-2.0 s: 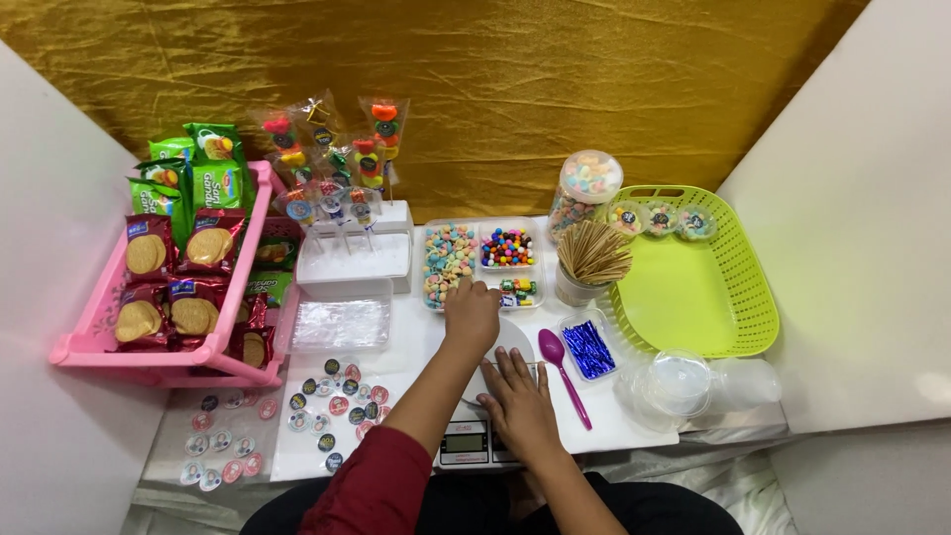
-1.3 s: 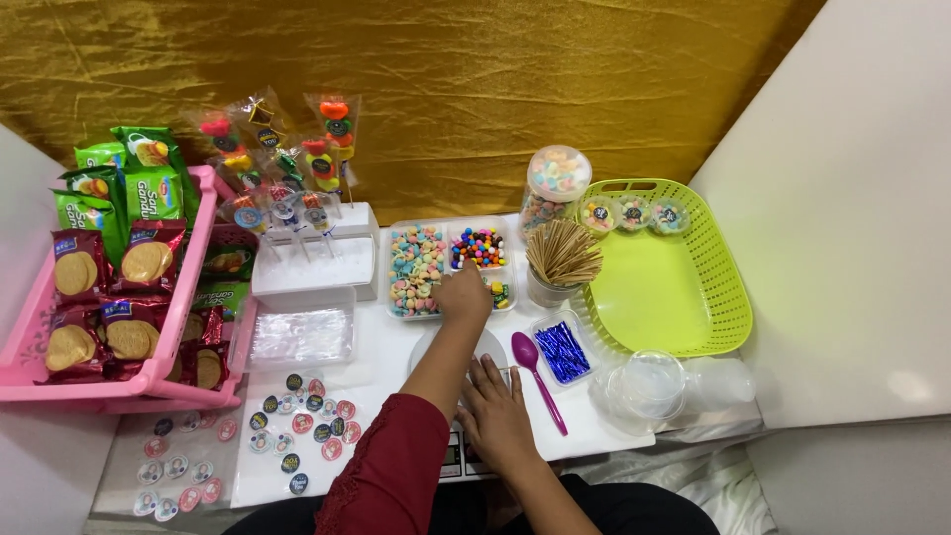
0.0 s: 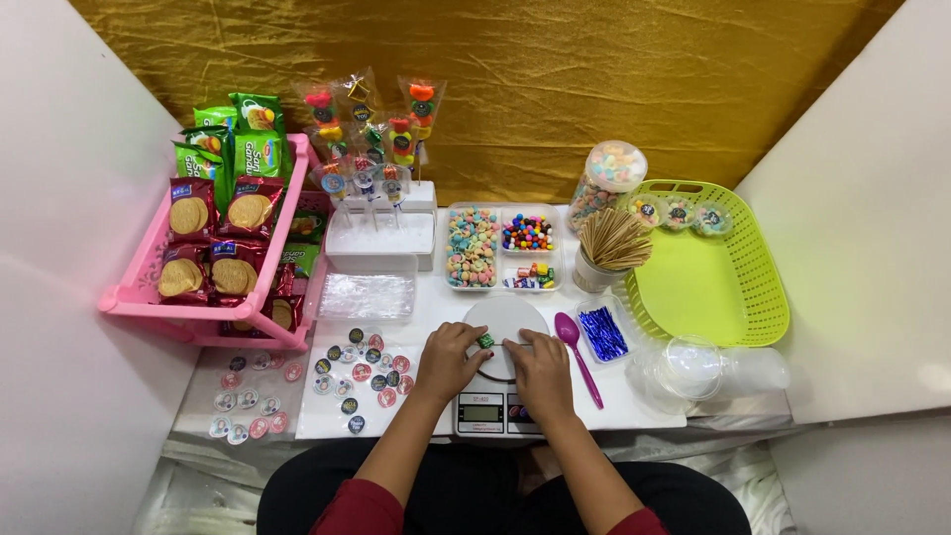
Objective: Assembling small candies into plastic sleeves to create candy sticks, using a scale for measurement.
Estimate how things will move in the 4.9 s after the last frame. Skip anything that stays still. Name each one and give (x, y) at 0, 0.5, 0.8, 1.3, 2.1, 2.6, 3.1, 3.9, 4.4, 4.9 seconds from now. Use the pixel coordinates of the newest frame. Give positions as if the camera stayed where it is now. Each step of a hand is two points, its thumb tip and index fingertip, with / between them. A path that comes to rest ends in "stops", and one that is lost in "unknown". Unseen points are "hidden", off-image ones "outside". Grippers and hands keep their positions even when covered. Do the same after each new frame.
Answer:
left hand: (488, 353)/(486, 331) (474, 354)/(479, 337) (474, 354)/(480, 336) (474, 356)/(480, 339) (482, 359)/(484, 342) (486, 362)/(488, 338) (485, 362)/(486, 345) (487, 361)/(487, 344) (513, 302)/(520, 295) (524, 267)/(521, 265)
right hand: (514, 356)/(503, 344) (522, 351)/(519, 349) (525, 351)/(520, 351) (525, 350)/(519, 351) (507, 351)/(502, 350) (504, 352)/(498, 349) (532, 357)/(529, 353) stops

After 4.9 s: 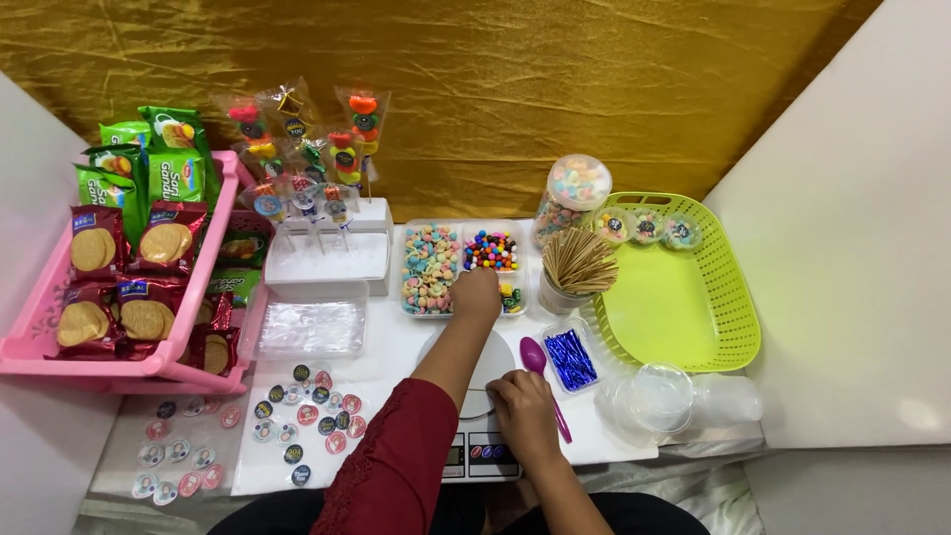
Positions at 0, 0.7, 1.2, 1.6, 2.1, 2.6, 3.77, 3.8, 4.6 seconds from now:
orange cube candy: hidden (456, 338) (431, 376) (431, 384) (428, 384) (428, 386) (437, 392) stops
left hand: (487, 292)/(484, 290) (449, 337)/(464, 329) (422, 380)/(428, 367) (422, 389)/(432, 375) (423, 392)/(427, 374) (424, 393)/(427, 377) (436, 400)/(437, 384) stops

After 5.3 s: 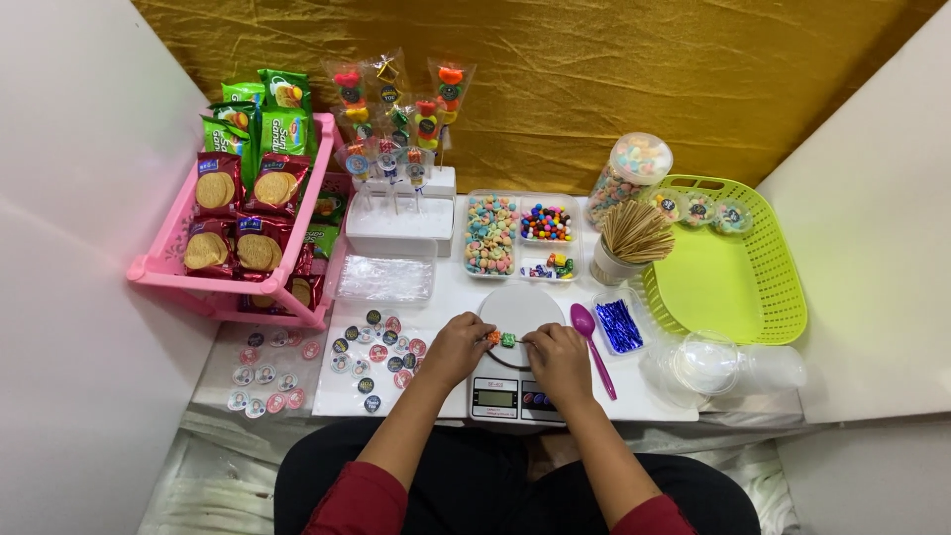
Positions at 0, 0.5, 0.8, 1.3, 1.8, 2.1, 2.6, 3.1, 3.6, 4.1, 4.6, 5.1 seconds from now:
wooden skewer: (520, 342) (518, 342) (519, 342) (531, 340) (532, 340) (532, 340) (534, 341) (531, 343) (541, 342) (538, 340) stops
green cube candy: (508, 340) (507, 339) (508, 341) (518, 338) (519, 337) (519, 338) (520, 338) (518, 340) (532, 338) (529, 335) (523, 336) (521, 337)
orange cube candy: (495, 337) (497, 338) (498, 339) (508, 335) hidden hidden hidden (505, 338) (520, 333) (517, 333) (511, 334) (509, 335)
left hand: (487, 344)/(492, 330) (491, 345)/(496, 332) (493, 344)/(497, 332) (502, 331)/(506, 308) (537, 274)/(541, 274) (540, 269)/(541, 270) (540, 276)/(553, 269) (491, 324)/(496, 315) (492, 339)/(494, 319) stops
right hand: (530, 348)/(526, 345) (519, 344)/(520, 342) (521, 346)/(518, 344) (546, 347)/(539, 341) (541, 346)/(536, 345) (542, 346)/(538, 344) (542, 346)/(536, 344) (546, 348)/(540, 345) (561, 347)/(554, 346) (559, 344)/(551, 343) (552, 342)/(546, 342) (549, 344)/(543, 341)

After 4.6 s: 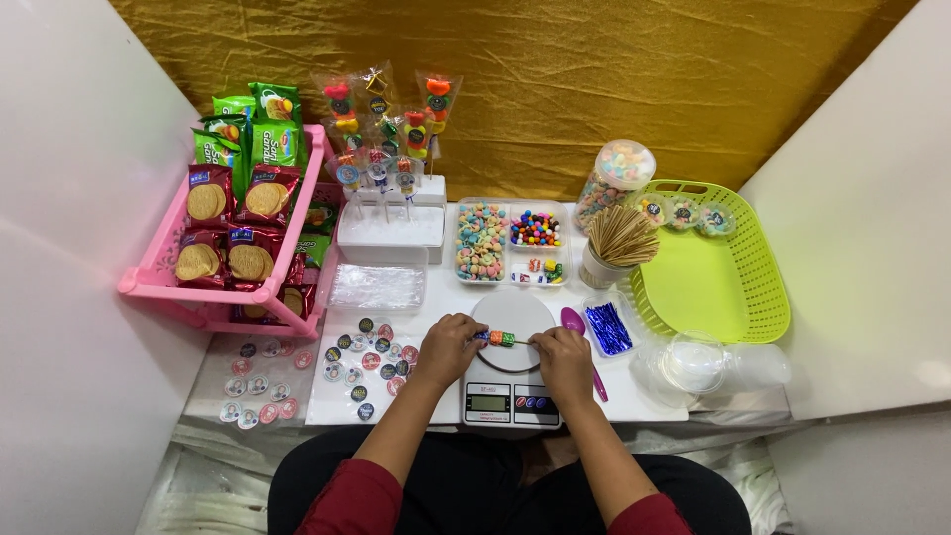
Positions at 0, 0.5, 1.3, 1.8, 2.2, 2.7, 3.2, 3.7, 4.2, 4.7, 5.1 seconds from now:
clear plastic sleeve: hidden hidden hidden hidden hidden hidden hidden hidden (417, 296) (492, 353) (515, 341)
left hand: (482, 342)/(483, 328) (482, 344)/(485, 325) (477, 349)/(482, 334) (478, 348)/(483, 330) (478, 353)/(489, 339) (483, 362)/(489, 346) (420, 310)/(421, 291) (390, 283)/(388, 265) (411, 295)/(411, 292) (479, 365)/(478, 359) (464, 358)/(461, 332)
right hand: (537, 345)/(531, 344) (534, 346)/(528, 344) (529, 347)/(526, 347) (531, 346)/(526, 345) (523, 354)/(508, 339) (516, 361)/(499, 344) (535, 367)/(528, 341) (546, 374)/(542, 351) (512, 368)/(513, 338) (512, 373)/(507, 372) (541, 352)/(537, 344)

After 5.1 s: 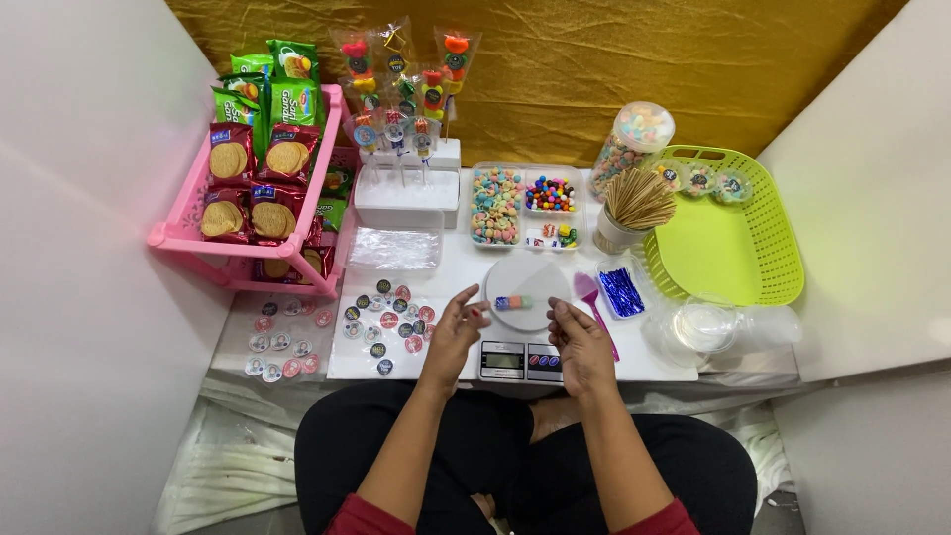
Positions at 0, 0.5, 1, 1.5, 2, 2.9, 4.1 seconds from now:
wooden skewer: (536, 302) (538, 298) (546, 306) (560, 307) (563, 306) (547, 313) (517, 306)
green cube candy: (526, 302) (526, 298) (535, 302) (551, 301) (554, 300) (535, 309) (505, 302)
orange cube candy: (514, 302) (514, 300) (525, 299) (539, 295) (544, 294) (523, 306) (493, 298)
blue cube candy: (502, 303) (502, 300) (513, 294) (529, 291) (532, 288) (513, 303) (481, 294)
clear plastic sleeve: (532, 294) (519, 298) (511, 289) (512, 292) (515, 301) stops
left hand: (481, 311)/(477, 288) (464, 316)/(456, 288) (480, 293)/(479, 263) (498, 296)/(497, 289) (495, 301)/(495, 293) (506, 298)/(508, 296) (479, 305)/(465, 289)
right hand: (557, 306)/(553, 300) (556, 300)/(551, 286) (569, 314)/(570, 312) (586, 319)/(583, 317) (587, 320)/(585, 317) (571, 320)/(571, 318) (554, 321)/(549, 316)

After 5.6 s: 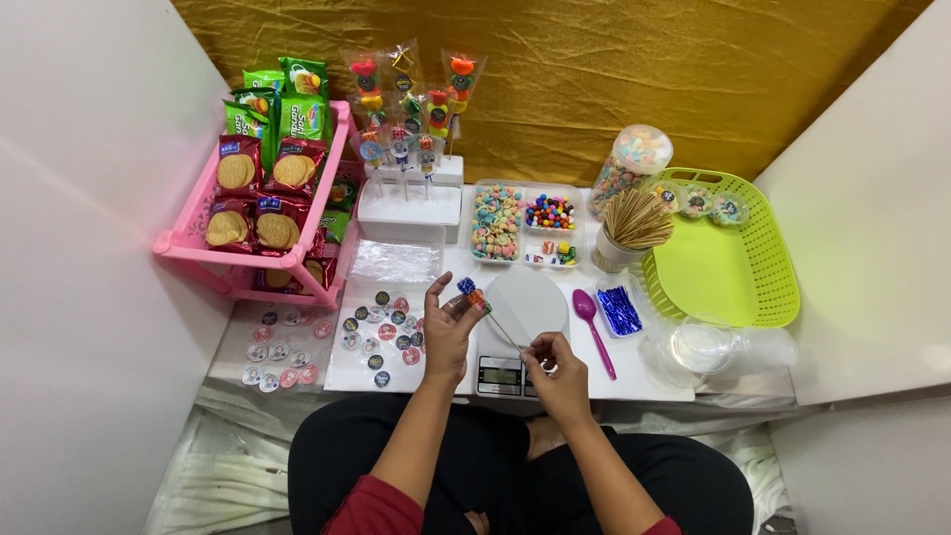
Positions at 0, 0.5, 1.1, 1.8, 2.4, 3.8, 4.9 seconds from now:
wooden skewer: (495, 320) (502, 374) (513, 398) (519, 395) (524, 390) (515, 394) (507, 393)
green cube candy: (484, 308) (498, 357) (511, 382) (523, 378) (526, 375) (518, 375) (508, 375)
orange cube candy: (475, 297) (497, 343) (511, 368) (526, 364) (529, 362) (522, 360) (511, 362)
blue cube candy: (467, 287) (497, 328) (511, 351) (529, 348) (530, 347) (527, 343) (512, 347)
clear plastic sleeve: (495, 320) (500, 371) (512, 397) (520, 389) (524, 386) (518, 383) (511, 382)
left hand: (486, 307)/(449, 274) (503, 358)/(475, 300) (515, 386)/(497, 334) (505, 389)/(518, 385) (522, 396)/(533, 394) (517, 399)/(481, 336) (513, 382)/(519, 387)
right hand: (523, 357)/(532, 348) (506, 380)/(509, 364) (512, 398)/(511, 391) (516, 388)/(518, 390) (518, 383)/(522, 383) (514, 395)/(515, 402) (517, 394)/(508, 388)

